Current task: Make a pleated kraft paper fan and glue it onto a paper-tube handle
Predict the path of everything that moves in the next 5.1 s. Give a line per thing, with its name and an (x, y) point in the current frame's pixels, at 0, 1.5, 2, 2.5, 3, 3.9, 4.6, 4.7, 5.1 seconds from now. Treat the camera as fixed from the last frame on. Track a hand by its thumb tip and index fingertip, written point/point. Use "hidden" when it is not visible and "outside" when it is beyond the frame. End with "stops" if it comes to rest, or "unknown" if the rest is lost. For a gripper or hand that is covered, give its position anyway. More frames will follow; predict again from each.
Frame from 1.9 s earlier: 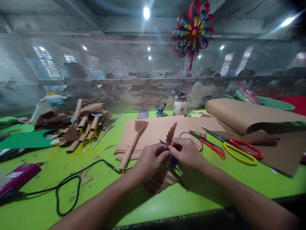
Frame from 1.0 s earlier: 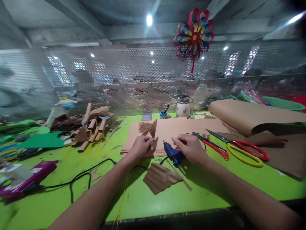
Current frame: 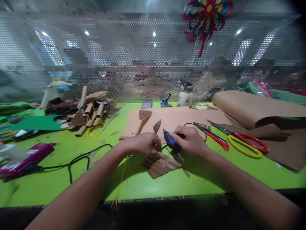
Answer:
large pleated kraft paper fan: (161, 164) (171, 149) (175, 143) (174, 141) (176, 141) (173, 139) (174, 141) (173, 139) (173, 138)
left hand: (158, 156)/(160, 154) (169, 138)/(165, 143) (170, 139)/(170, 139) (166, 139)/(164, 142) (167, 140)/(166, 145) (164, 138)/(164, 140) (170, 144)/(172, 142) (169, 144)/(172, 142) (170, 139)/(169, 145)
right hand: (172, 135)/(173, 140) (177, 133)/(174, 125) (177, 127)/(175, 122) (176, 129)/(174, 117) (174, 133)/(172, 118) (174, 131)/(173, 119) (172, 133)/(172, 116) (172, 134)/(172, 116) (178, 134)/(173, 116)

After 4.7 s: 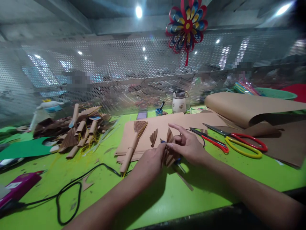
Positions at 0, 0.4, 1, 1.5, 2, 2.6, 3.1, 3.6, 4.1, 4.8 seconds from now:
large pleated kraft paper fan: (170, 151) (169, 150) (168, 144) (170, 143) (173, 142) (167, 140) (168, 140) (167, 137) (166, 136) (172, 134)
left hand: (167, 156)/(170, 153) (168, 150)/(168, 157) (168, 148)/(171, 152) (172, 151)/(174, 154) (169, 149)/(169, 158) (165, 146)/(168, 152) (168, 149)/(169, 157) (167, 147)/(168, 153) (168, 149)/(170, 152) (165, 146)/(169, 147)
right hand: (169, 145)/(167, 126) (175, 144)/(168, 126) (171, 144)/(167, 126) (172, 148)/(167, 124) (175, 138)/(174, 118) (171, 140)/(172, 123) (171, 141)/(171, 125) (170, 142)/(170, 126) (170, 141)/(170, 126) (169, 151)/(164, 140)

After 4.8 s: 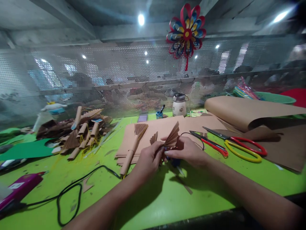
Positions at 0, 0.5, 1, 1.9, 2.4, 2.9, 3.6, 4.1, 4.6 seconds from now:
large pleated kraft paper fan: (172, 137) (173, 140) (173, 141) (165, 158) (173, 140) (169, 133) (171, 134) (170, 137) (163, 144)
left hand: (165, 149)/(168, 150) (166, 147)/(167, 155) (165, 147)/(165, 155) (164, 150)/(165, 158) (164, 144)/(167, 152) (162, 142)/(163, 148) (154, 136)/(156, 143) (131, 136)/(131, 140) (128, 136)/(130, 141)
right hand: (168, 153)/(164, 143) (167, 152)/(164, 147) (166, 151)/(165, 147) (167, 157)/(157, 150) (165, 149)/(163, 144) (177, 134)/(170, 133) (176, 132)/(176, 140) (174, 134)/(177, 144) (167, 145)/(168, 154)

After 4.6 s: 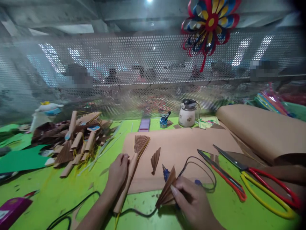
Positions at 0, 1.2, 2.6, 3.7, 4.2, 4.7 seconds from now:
large pleated kraft paper fan: (168, 191) outside outside stops
paper tube handle with pleated fan and yellow string: (131, 169) (126, 188) (101, 227) (140, 208) (139, 221) (137, 209)
left hand: (127, 155)/(129, 159) (131, 169)/(129, 165) (144, 184)/(143, 173) (143, 199)/(145, 204) (148, 214)/(147, 221) (153, 222)/(151, 227)
right hand: (173, 189)/(173, 200) (169, 224)/outside (140, 221)/(139, 189) (157, 213)/(149, 198) (154, 225)/(145, 203) (155, 220)/(148, 206)

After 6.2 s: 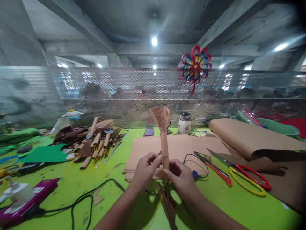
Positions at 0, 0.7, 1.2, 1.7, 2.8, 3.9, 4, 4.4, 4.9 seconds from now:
paper tube handle with pleated fan and yellow string: (164, 145) (164, 146) (161, 149) (162, 148) (173, 145) (163, 144) (161, 141) (163, 141) (153, 139)
left hand: (162, 156)/(162, 163) (166, 164)/(166, 170) (156, 141)/(155, 141) (157, 147)/(159, 149) (173, 162)/(169, 165) (165, 154)/(171, 157) (164, 153)/(169, 154) (167, 154)/(169, 152) (157, 147)/(162, 146)
right hand: (163, 170)/(163, 166) (163, 171)/(162, 168) (162, 174)/(162, 172) (162, 172)/(159, 168) (188, 144)/(188, 146) (184, 149)/(182, 155) (171, 161)/(172, 166) (168, 165)/(163, 165) (166, 174)/(167, 180)

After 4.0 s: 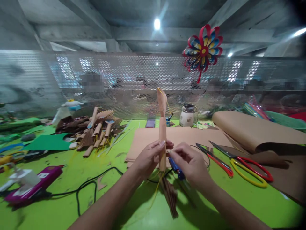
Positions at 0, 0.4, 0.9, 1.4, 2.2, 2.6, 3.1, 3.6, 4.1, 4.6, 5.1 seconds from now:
paper tube handle with pleated fan and yellow string: (163, 132) (165, 132) (154, 130) (154, 130) (156, 132) (157, 133) (155, 133) (162, 135) (163, 141) stops
blue hot glue gun: (176, 167) (176, 167) (176, 167) (176, 167) (176, 167) (181, 167) (180, 164) (188, 138) (185, 147) stops
left hand: (166, 144)/(171, 145) (169, 145)/(171, 143) (159, 138)/(163, 137) (156, 138)/(163, 138) (155, 139)/(162, 137) (157, 139)/(163, 140) (157, 138)/(160, 140) (166, 146)/(162, 150) (166, 152)/(162, 155) (167, 153)/(163, 155) (167, 152)/(168, 156)
right hand: (173, 153)/(174, 157) (169, 156)/(164, 156) (168, 165)/(169, 170) (161, 176)/(163, 183) (169, 179)/(167, 184) (193, 174)/(182, 168) (188, 167)/(182, 164) (193, 147)/(186, 150) (190, 157)/(186, 156) (191, 157)/(186, 153) (191, 157)/(186, 150)

